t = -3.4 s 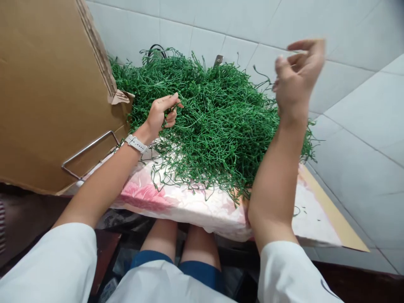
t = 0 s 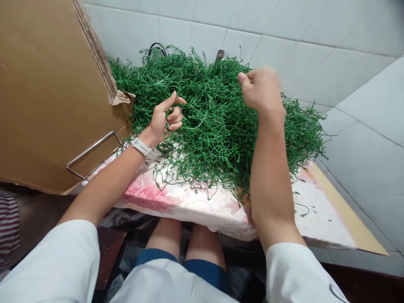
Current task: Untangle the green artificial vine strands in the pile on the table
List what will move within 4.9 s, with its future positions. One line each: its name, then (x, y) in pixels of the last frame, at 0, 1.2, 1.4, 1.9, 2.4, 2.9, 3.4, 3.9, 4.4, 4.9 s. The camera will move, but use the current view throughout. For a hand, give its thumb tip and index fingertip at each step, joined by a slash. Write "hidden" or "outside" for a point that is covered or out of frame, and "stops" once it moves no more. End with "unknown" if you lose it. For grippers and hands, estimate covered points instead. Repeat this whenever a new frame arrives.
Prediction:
tangled bunch of green vine strands: (169, 118) (174, 111) (177, 113) (179, 106) (174, 99) (173, 102) (178, 108) (180, 109) (184, 106) (176, 106)
green artificial vine strand: hidden hidden hidden hidden hidden hidden hidden (203, 97) (205, 91) (281, 63)
left hand: (175, 84)/(183, 104) (166, 75)/(187, 94) (172, 80)/(190, 95) (178, 87)/(184, 90) (186, 106)/(177, 81) (172, 91)/(177, 85) (186, 93)/(180, 109) (189, 90)/(178, 115) (187, 89)/(177, 116) (182, 92)/(178, 110)
right hand: (233, 78)/(233, 92) (244, 75)/(244, 74) (191, 84)/(206, 104) (184, 72)/(190, 86) (188, 75)/(190, 89) (182, 84)/(188, 87) (179, 84)/(188, 94) (192, 76)/(197, 90) (193, 77)/(197, 85) (288, 48)/(280, 56)

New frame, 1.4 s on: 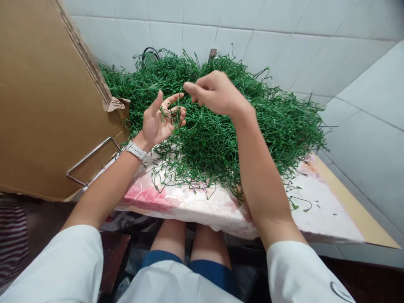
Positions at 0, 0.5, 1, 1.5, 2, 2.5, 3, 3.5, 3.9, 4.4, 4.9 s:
tangled bunch of green vine strands: (170, 115) (172, 108) (167, 102) (166, 105) (171, 110) (174, 111) (178, 108) (168, 108) (176, 111) stops
green artificial vine strand: hidden hidden hidden hidden hidden (196, 97) (198, 91) (273, 58) hidden hidden hidden
left hand: (163, 84)/(183, 97) (169, 90)/(176, 92) (178, 108)/(168, 84) (164, 94)/(169, 88) (178, 95)/(174, 111) (180, 92)/(172, 118) (178, 91)/(171, 118) (173, 94)/(171, 113) (180, 102)/(182, 114) (184, 104)/(180, 118) (183, 104)/(176, 121)
right hand: (182, 86)/(198, 104) (173, 76)/(182, 88) (178, 77)/(183, 90) (173, 87)/(180, 89) (169, 87)/(180, 96) (183, 78)/(190, 91) (185, 79)/(190, 86) (279, 42)/(271, 52) (223, 71)/(229, 71) (171, 99)/(183, 100) (171, 102)/(182, 97)

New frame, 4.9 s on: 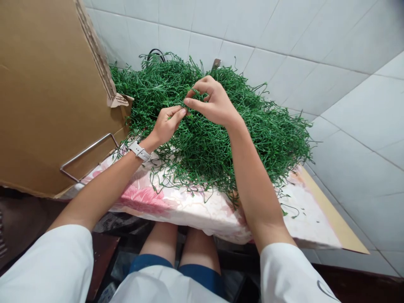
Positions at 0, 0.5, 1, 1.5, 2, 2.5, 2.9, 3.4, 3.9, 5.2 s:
tangled bunch of green vine strands: (184, 112) (182, 113) (179, 113) (187, 117) (186, 115) (183, 111) (187, 126) (154, 183) (201, 258) (166, 230)
green artificial vine strand: (191, 93) (207, 83) (270, 79) hidden hidden hidden hidden hidden hidden hidden
left hand: (191, 107)/(181, 123) (189, 98)/(188, 120) (183, 96)/(184, 117) (193, 113)/(197, 113) (193, 114)/(187, 129) (186, 108)/(189, 112) (184, 127)/(189, 130) (159, 175)/(162, 177) (213, 255)/(204, 231) (172, 234)/(165, 209)
right hand: (179, 105)/(189, 100) (198, 79)/(195, 92) (282, 65)/(280, 76) (206, 95)/(213, 94) (189, 104)/(196, 102) (188, 90)/(196, 93) (199, 127)/(209, 128) (258, 217)/(255, 212) (209, 250)/(207, 238) outside/(344, 197)

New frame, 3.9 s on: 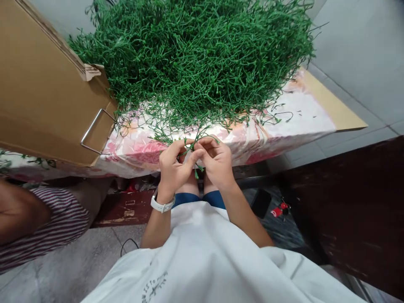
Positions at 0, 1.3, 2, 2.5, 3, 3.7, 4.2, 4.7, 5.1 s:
tangled bunch of green vine strands: (194, 158) (160, 145) (172, 151) (175, 156) (179, 154) (163, 165) (175, 164) (169, 154) (184, 173)
green artificial vine strand: hidden hidden hidden hidden (196, 147) (225, 137) (220, 140) (222, 136) (206, 147)
left hand: (202, 154)/(194, 145) (160, 139)/(157, 136) (168, 142)/(171, 139) (171, 144)/(170, 144) (177, 149)/(180, 153) (159, 150)/(154, 154) (176, 148)/(175, 144) (126, 114)/(147, 120) (188, 148)/(189, 147)
right hand: (193, 146)/(197, 148) (310, 31)/(277, 46) (184, 142)/(185, 141) (189, 142)/(189, 138) (188, 144)/(191, 147) (229, 123)/(227, 131) (222, 136)/(222, 145) (215, 144)/(217, 146) (191, 157)/(193, 156)

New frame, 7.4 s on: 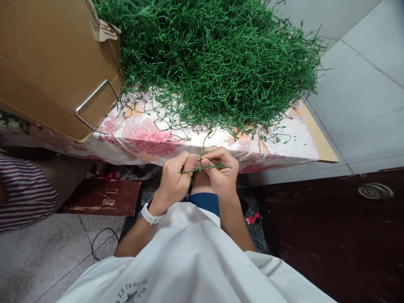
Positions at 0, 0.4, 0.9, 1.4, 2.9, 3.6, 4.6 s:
tangled bunch of green vine strands: (197, 169) (182, 184) (174, 177) (180, 175) (203, 178) (186, 153) (203, 167)
left hand: (197, 157)/(193, 172) (169, 151)/(164, 175) (165, 151)/(168, 160) (183, 156)/(180, 160) (208, 160)/(199, 156) (155, 113)/(172, 124) (206, 161)/(207, 159)
right hand: (202, 159)/(205, 160) (226, 157)/(225, 164) (228, 115)/(231, 117) (210, 124)/(213, 114) outside (202, 161)/(202, 158) (208, 146)/(212, 148)

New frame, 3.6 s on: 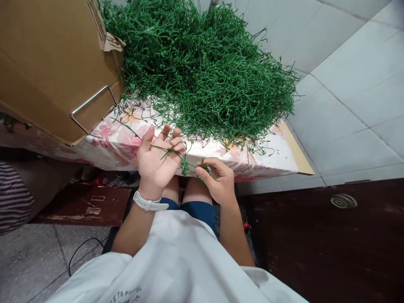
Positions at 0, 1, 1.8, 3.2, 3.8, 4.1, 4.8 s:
tangled bunch of green vine strands: (182, 162) (197, 176) (186, 171) (161, 163) (158, 175) (149, 165) (163, 165)
left hand: (156, 123)/(171, 133) (201, 170)/(202, 167) (182, 152)/(181, 162) (156, 139)/(162, 142) (143, 140)/(150, 150) (125, 127)/(137, 139) (163, 143)/(167, 148)
right hand: (196, 169)/(197, 167) (203, 155)/(206, 158) (194, 173)/(195, 178) (173, 163)/(176, 162) (178, 200)/(181, 213) (195, 221)/(189, 224) (173, 164)/(171, 164)

